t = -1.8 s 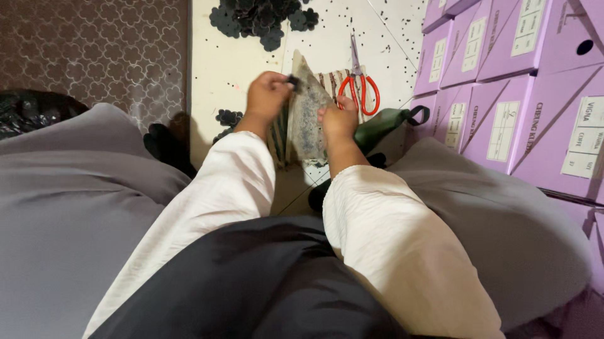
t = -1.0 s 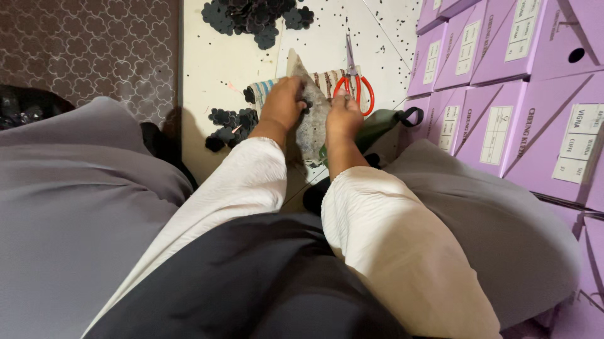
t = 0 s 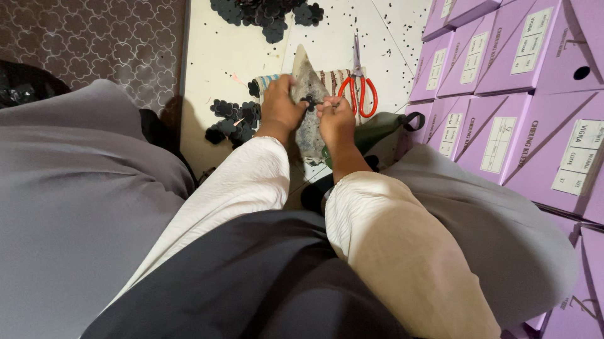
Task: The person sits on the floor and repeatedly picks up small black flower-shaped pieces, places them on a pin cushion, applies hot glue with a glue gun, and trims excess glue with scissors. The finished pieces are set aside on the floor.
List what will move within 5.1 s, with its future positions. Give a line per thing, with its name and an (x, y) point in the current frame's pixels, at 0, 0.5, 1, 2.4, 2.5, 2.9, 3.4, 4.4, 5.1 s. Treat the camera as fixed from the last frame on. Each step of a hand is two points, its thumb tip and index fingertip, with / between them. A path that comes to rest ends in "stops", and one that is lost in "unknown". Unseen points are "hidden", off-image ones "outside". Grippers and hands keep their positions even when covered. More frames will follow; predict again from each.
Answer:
green plastic shoe last: (375, 130) (375, 130) (375, 130) (375, 130) (375, 130) (375, 130) (375, 130) (367, 133) (358, 90)
left hand: (306, 105)/(295, 88) (306, 108)/(310, 100) (304, 104)/(289, 84) (299, 108)/(292, 89) (297, 106)/(285, 89) (304, 105)/(288, 89) (297, 104)/(292, 87) (317, 104)/(318, 100) (317, 99)/(318, 96)
right hand: (327, 103)/(326, 100) (327, 103)/(325, 100) (325, 104)/(323, 102) (324, 108)/(324, 104) (325, 107)/(325, 104) (322, 106)/(324, 102) (321, 104)/(323, 100) (352, 118)/(362, 122) (336, 105)/(361, 100)

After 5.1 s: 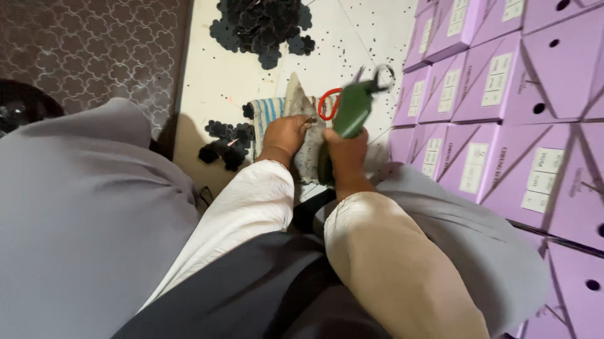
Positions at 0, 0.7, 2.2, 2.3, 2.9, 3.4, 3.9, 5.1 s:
green plastic shoe last: (348, 118) (331, 110) (331, 114) (347, 95) (320, 122) (329, 127) (323, 129) (356, 156)
right hand: (328, 131)/(350, 127) (317, 140)/(352, 108) (316, 140)/(348, 116) (322, 132)/(359, 110) (305, 151)/(335, 122) (315, 151)/(341, 130) (310, 149)/(341, 126) (333, 127)/(353, 119)

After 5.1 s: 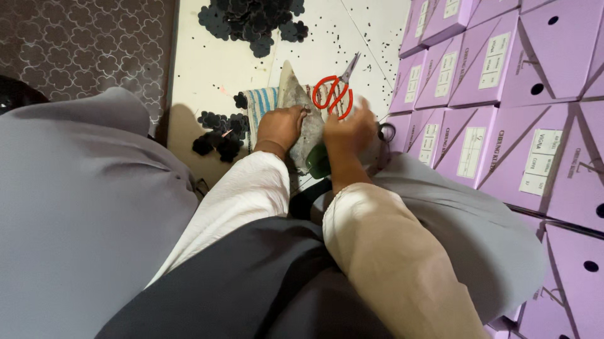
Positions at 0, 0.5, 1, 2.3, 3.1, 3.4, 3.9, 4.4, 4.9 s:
black flower-shaped piece: hidden (294, 114) (291, 85) (294, 81) (296, 82) (281, 69) (299, 84) (304, 88) (307, 93)
thin metal hole punch: (305, 110) (306, 114) (300, 95) (300, 91) (300, 94) (299, 96) (327, 98) (321, 96) (316, 102)
left hand: (304, 115)/(298, 115) (285, 117)/(287, 97) (286, 89)/(284, 86) (294, 84)/(287, 77) (290, 86)/(288, 81) (279, 74)/(273, 67) (295, 84)/(297, 84) (301, 91)/(297, 93) (301, 93)/(299, 101)
right hand: (328, 110)/(348, 102) (303, 111)/(304, 107) (307, 100)/(309, 96) (300, 100)/(301, 103) (301, 99)/(296, 106) (301, 98)/(292, 102) (316, 98)/(314, 96) (306, 97)/(304, 93) (303, 100)/(300, 102)

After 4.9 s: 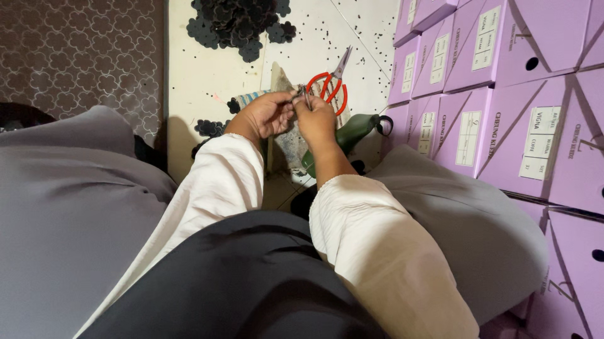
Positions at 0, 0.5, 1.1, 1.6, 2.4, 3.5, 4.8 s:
black flower-shaped piece: (300, 91) (307, 93) (316, 94) (299, 80) (294, 79) outside outside
thin metal hole punch: (308, 99) hidden hidden (312, 108) (286, 121) stops
red-handled scissors: (333, 82) (333, 82) (333, 82) (333, 82) (329, 85) (391, 5) outside
left hand: (294, 92)/(293, 100) (307, 95)/(311, 98) (311, 93)/(310, 97) (294, 80)/(295, 81) (289, 78)/(289, 72) (353, 1)/outside outside
right hand: (296, 99)/(294, 101) (313, 96)/(305, 105) (316, 95)/(311, 102) (312, 118)/(312, 118) (320, 105)/(332, 101) (366, 9)/(368, 17) (431, 51)/outside

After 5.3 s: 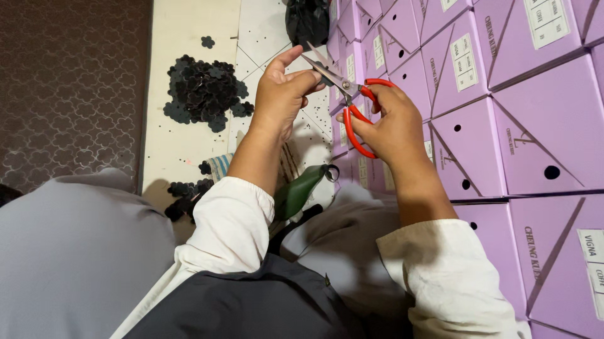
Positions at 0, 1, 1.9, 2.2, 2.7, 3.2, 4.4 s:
black flower-shaped piece: (327, 77) (279, 97) (203, 99) (210, 79) hidden hidden hidden
thin metal hole punch: (253, 179) (253, 179) (253, 179) (253, 179) (253, 175) (256, 148) (353, 147)
red-handled scissors: (352, 95) (302, 130) (282, 161) (280, 153) stops
left hand: (316, 74)/(301, 49) (279, 96)/(278, 85) (202, 101)/(191, 95) (189, 140)/(180, 136) (204, 199)/(183, 188) (196, 201)/(188, 186) (212, 158)/(207, 166)
right hand: (347, 116)/(367, 90) (300, 145)/(313, 140) (278, 173)/(283, 168) (276, 159)/(279, 159) (251, 180)/(257, 178) (250, 158)/(258, 155) (344, 129)/(351, 140)

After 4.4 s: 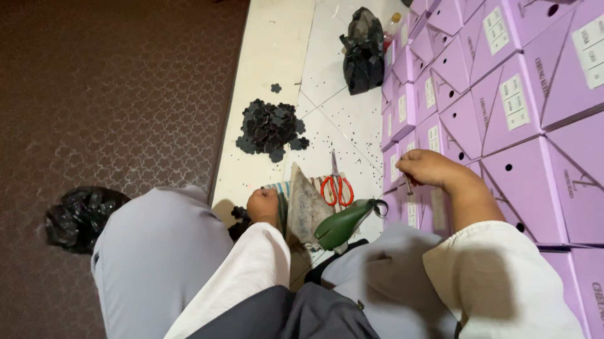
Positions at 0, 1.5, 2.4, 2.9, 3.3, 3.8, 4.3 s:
black flower-shaped piece: hidden (276, 191) (286, 196) (300, 176) (296, 182) (291, 203) (292, 214)
left hand: (274, 185)/(269, 193) (279, 190)/(273, 189) (290, 189)/(286, 188) (300, 179)/(295, 167) (297, 180)/(297, 178) (294, 199)/(287, 206) (295, 211)/(287, 212)

